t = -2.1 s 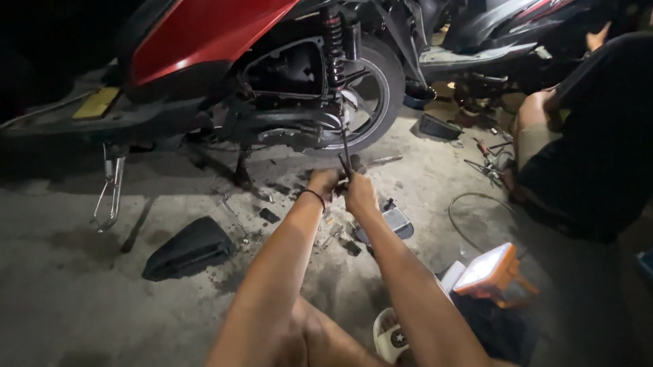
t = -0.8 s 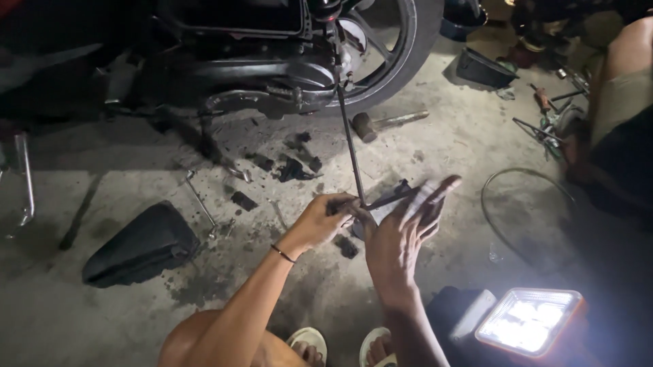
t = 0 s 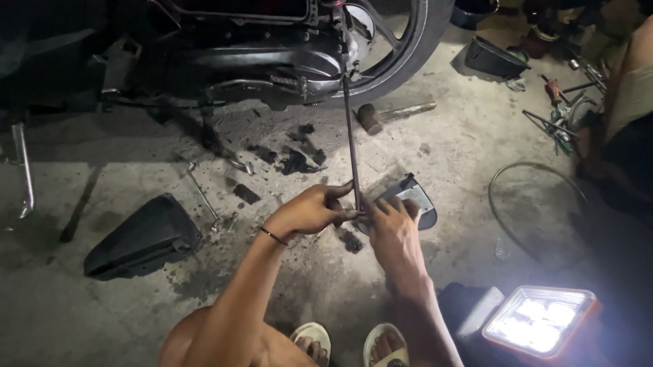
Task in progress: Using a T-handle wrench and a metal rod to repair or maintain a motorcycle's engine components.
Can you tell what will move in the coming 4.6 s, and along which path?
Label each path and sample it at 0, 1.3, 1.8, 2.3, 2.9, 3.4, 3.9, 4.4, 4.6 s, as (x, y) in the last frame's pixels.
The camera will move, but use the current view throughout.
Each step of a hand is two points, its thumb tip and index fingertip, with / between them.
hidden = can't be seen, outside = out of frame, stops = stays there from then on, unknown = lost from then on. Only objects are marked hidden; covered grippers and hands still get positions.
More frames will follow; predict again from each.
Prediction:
left hand: (361, 218)/(360, 189) (353, 204)/(360, 171) (353, 192)/(361, 179) (338, 180)/(334, 176) (366, 185)/(359, 165) (365, 187)/(362, 173) (365, 186)/(363, 180) (345, 212)/(337, 231) (351, 215)/(347, 226)
right hand: (368, 225)/(361, 204) (359, 219)/(363, 199) (352, 213)/(359, 198) (357, 220)/(362, 204) (357, 223)/(362, 207) (361, 224)/(364, 209) (362, 221)/(365, 210) (372, 210)/(370, 206) (371, 216)/(370, 205)

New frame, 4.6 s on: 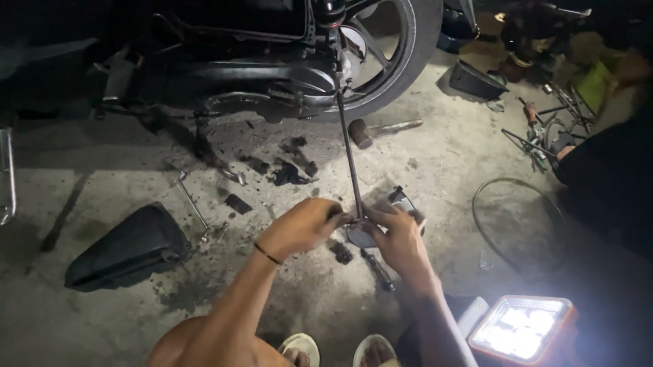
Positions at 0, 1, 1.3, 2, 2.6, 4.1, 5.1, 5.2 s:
left hand: (342, 224)/(337, 234) (342, 221)/(351, 192) (340, 223)/(350, 193) (346, 222)/(355, 184) (342, 229)/(356, 186) (345, 221)/(356, 188) (345, 215)/(347, 210) (353, 221)/(355, 194)
right hand: (360, 225)/(359, 214) (396, 191)/(397, 192) (373, 237)/(377, 223) (364, 230)/(369, 206) (378, 219)/(367, 195) (374, 207)/(360, 182) (374, 221)/(364, 182) (378, 220)/(365, 181)

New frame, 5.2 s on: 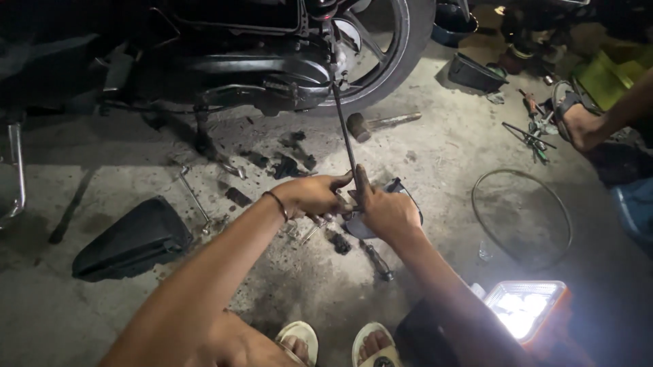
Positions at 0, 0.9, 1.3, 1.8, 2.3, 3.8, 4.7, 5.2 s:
left hand: (345, 209)/(348, 183) (342, 200)/(351, 169) (342, 201)/(345, 176) (343, 212)/(353, 174) (346, 204)/(356, 168) (347, 146)/(342, 134) stops
right hand: (371, 209)/(358, 171) (367, 204)/(357, 168) (356, 209)/(356, 179) (366, 191)/(362, 182) (371, 191)/(364, 179) (349, 182)/(344, 196) (344, 185)/(349, 159) (341, 187)/(345, 174)

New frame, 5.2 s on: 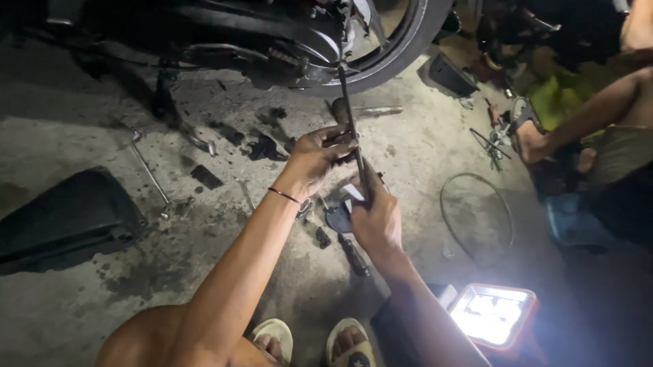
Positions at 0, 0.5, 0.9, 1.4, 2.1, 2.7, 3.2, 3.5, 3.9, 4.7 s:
right hand: (352, 188)/(354, 173) (355, 204)/(362, 178) (370, 189)/(362, 160) (362, 175)/(364, 159) (373, 185)/(363, 157) (358, 168)/(356, 168) (345, 195)/(364, 158) (352, 181)/(363, 157) (351, 181)/(358, 171) (363, 186)/(367, 182)

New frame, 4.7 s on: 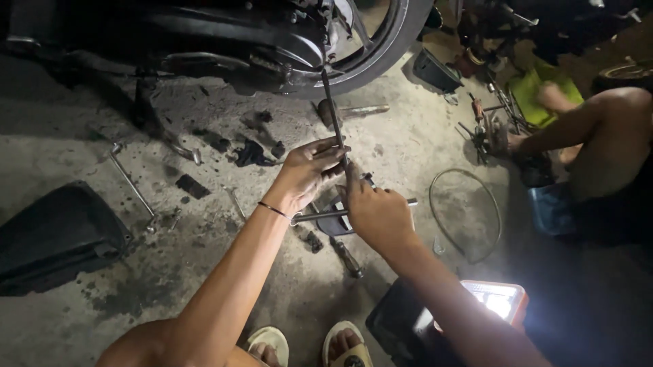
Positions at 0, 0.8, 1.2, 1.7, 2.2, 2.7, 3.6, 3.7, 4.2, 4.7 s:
right hand: (355, 194)/(359, 190) (349, 211)/(354, 187) (341, 194)/(352, 166) (334, 199)/(346, 169) (359, 197)/(354, 171) (357, 180)/(345, 174) (346, 201)/(359, 185) (351, 203)/(353, 172) (339, 196)/(352, 172) (353, 198)/(357, 170)

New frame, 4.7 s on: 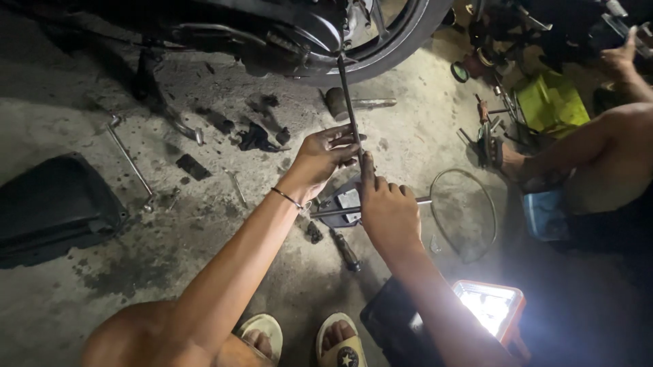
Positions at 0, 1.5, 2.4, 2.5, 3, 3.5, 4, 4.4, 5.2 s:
left hand: (351, 148)/(346, 130) (368, 145)/(363, 128) (357, 146)/(349, 129) (349, 147)/(344, 133) (357, 136)/(352, 119) (353, 141)/(348, 126) (356, 138)/(348, 123) (359, 137)/(351, 125) (364, 146)/(356, 129)
right hand: (362, 189)/(369, 161) (369, 189)/(370, 174) (364, 182)/(369, 156) (353, 187)/(365, 155) (374, 173)/(358, 174) (352, 187)/(366, 154) (368, 182)/(367, 157) (359, 191)/(366, 158) (367, 181)/(375, 152)

